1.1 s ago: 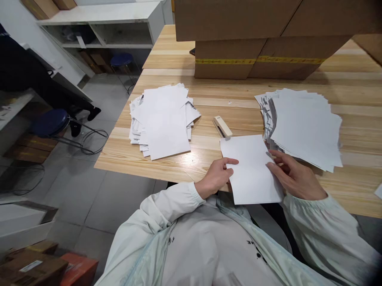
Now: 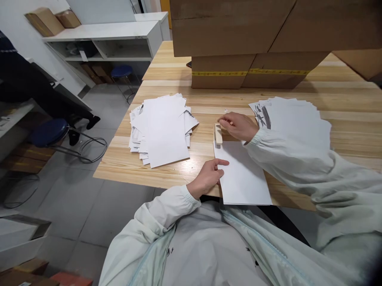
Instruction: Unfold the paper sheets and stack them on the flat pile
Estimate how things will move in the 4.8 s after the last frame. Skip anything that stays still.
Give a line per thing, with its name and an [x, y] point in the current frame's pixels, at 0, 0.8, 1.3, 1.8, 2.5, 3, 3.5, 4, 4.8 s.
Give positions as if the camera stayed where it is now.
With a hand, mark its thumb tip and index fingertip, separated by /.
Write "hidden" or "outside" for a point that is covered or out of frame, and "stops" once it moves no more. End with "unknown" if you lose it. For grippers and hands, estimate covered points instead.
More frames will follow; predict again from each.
set of white paper sheets: [242, 173] [230, 183] [284, 137] [293, 137] stops
set of white paper sheets: [167, 133] [167, 133] [167, 133] [167, 133] [90, 126] [137, 101] [158, 119] stops
left hand: [222, 175]/[229, 164] [209, 184]/[216, 174] [194, 169]/[198, 159] [172, 161]/[168, 150] [97, 151]/[103, 151] [150, 125]/[160, 117] [169, 134]/[166, 125] [167, 131]/[165, 125] [167, 130]/[166, 127]
right hand: [221, 121]/[219, 125] [222, 115]/[218, 105] [278, 150]/[280, 147] [312, 146]/[332, 127] [173, 135]/[168, 125] [174, 138]/[170, 130] [179, 133]/[177, 127] [177, 134]/[177, 128] [175, 131]/[177, 126]

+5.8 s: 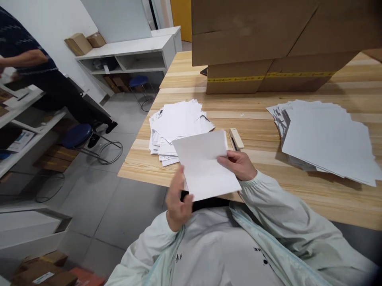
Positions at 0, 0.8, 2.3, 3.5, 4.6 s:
set of white paper sheets: [206, 164] [206, 162] [234, 166] [254, 180] [263, 179]
left hand: [193, 189]/[186, 169] [189, 159]/[195, 156] [199, 168]/[209, 160] [235, 187]/[227, 169] [241, 171]/[247, 165]
right hand: [217, 159]/[216, 160] [276, 139]/[272, 152] [231, 165]/[230, 163] [272, 175]/[277, 156] [315, 146]/[303, 134]

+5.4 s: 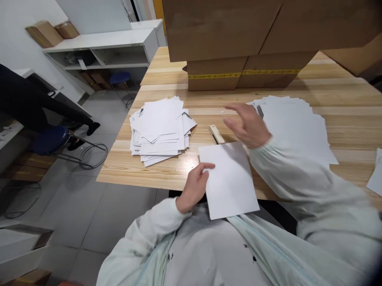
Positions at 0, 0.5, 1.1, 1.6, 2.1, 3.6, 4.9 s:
set of white paper sheets: [229, 180] [292, 133] [287, 135] stops
set of white paper sheets: [158, 120] [158, 120] [159, 118] [151, 115] [150, 114] [185, 160] [191, 167]
left hand: [207, 174]/[214, 168] [181, 147]/[185, 143] [168, 134]/[164, 127] [144, 125]/[147, 125] [143, 126]/[145, 126] [184, 184]/[188, 182] [168, 166]/[181, 161]
right hand: [225, 122]/[223, 111] [291, 143]/[291, 142] [240, 140]/[239, 129] [175, 124]/[175, 123] [171, 122]/[173, 118] [203, 179]/[194, 151] [207, 158]/[210, 156]

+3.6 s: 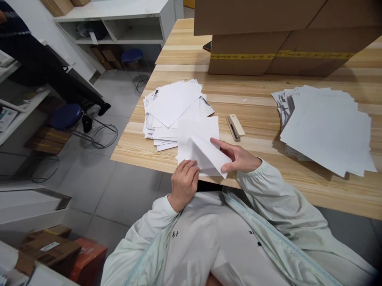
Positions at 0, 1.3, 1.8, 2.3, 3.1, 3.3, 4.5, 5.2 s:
set of white paper sheets: [202, 147] [209, 155] [200, 150] [207, 152] [226, 137] [219, 141] [254, 178] [253, 165]
left hand: [196, 171]/[201, 170] [186, 151]/[198, 148] [181, 147]/[188, 143] [182, 146]/[191, 143] [201, 147]/[205, 144] [202, 147]/[204, 141] [236, 177]/[242, 171] [235, 157]/[239, 151]
right hand: [219, 169]/[209, 139] [225, 148]/[228, 146] unknown

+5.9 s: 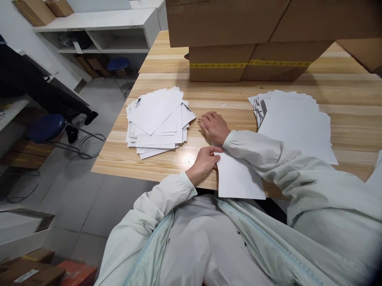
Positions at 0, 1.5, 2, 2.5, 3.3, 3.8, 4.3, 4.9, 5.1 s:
set of white paper sheets: [240, 176] [294, 122] stops
set of white paper sheets: [155, 110] [155, 110] [155, 110] [155, 110] [157, 110] [155, 113] [155, 121] [188, 154] [187, 158]
left hand: [220, 159]/[223, 152] [281, 126]/[278, 121] [291, 119]/[270, 107] [191, 124]/[190, 115] [144, 123]/[146, 116] [161, 133]/[167, 130] [169, 142]/[173, 150] [151, 143]/[162, 136] [162, 145]/[170, 139]

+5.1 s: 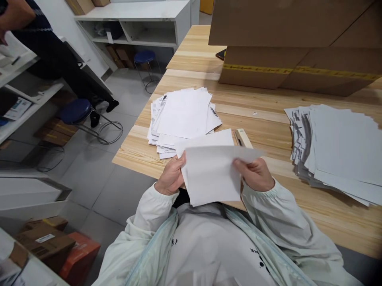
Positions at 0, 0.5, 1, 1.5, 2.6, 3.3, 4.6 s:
cream stapler: [243, 138] [243, 138] [243, 138] [243, 138] [243, 138] [243, 138] [233, 139]
set of white paper sheets: [212, 168] [201, 164] [214, 173] [230, 161] [257, 187] [272, 187] [249, 190]
left hand: [188, 150]/[195, 144] [177, 146]/[186, 141] [190, 144]/[203, 144] [205, 164]/[210, 157] [234, 190]/[216, 155] [250, 187]/[255, 175] [230, 180]/[236, 170]
right hand: [238, 160]/[228, 160] [273, 143]/[270, 158] [226, 156]/[240, 172] [229, 166]/[232, 163] [269, 179]/[272, 183] [295, 179]/[296, 172] [226, 115]/[223, 116]

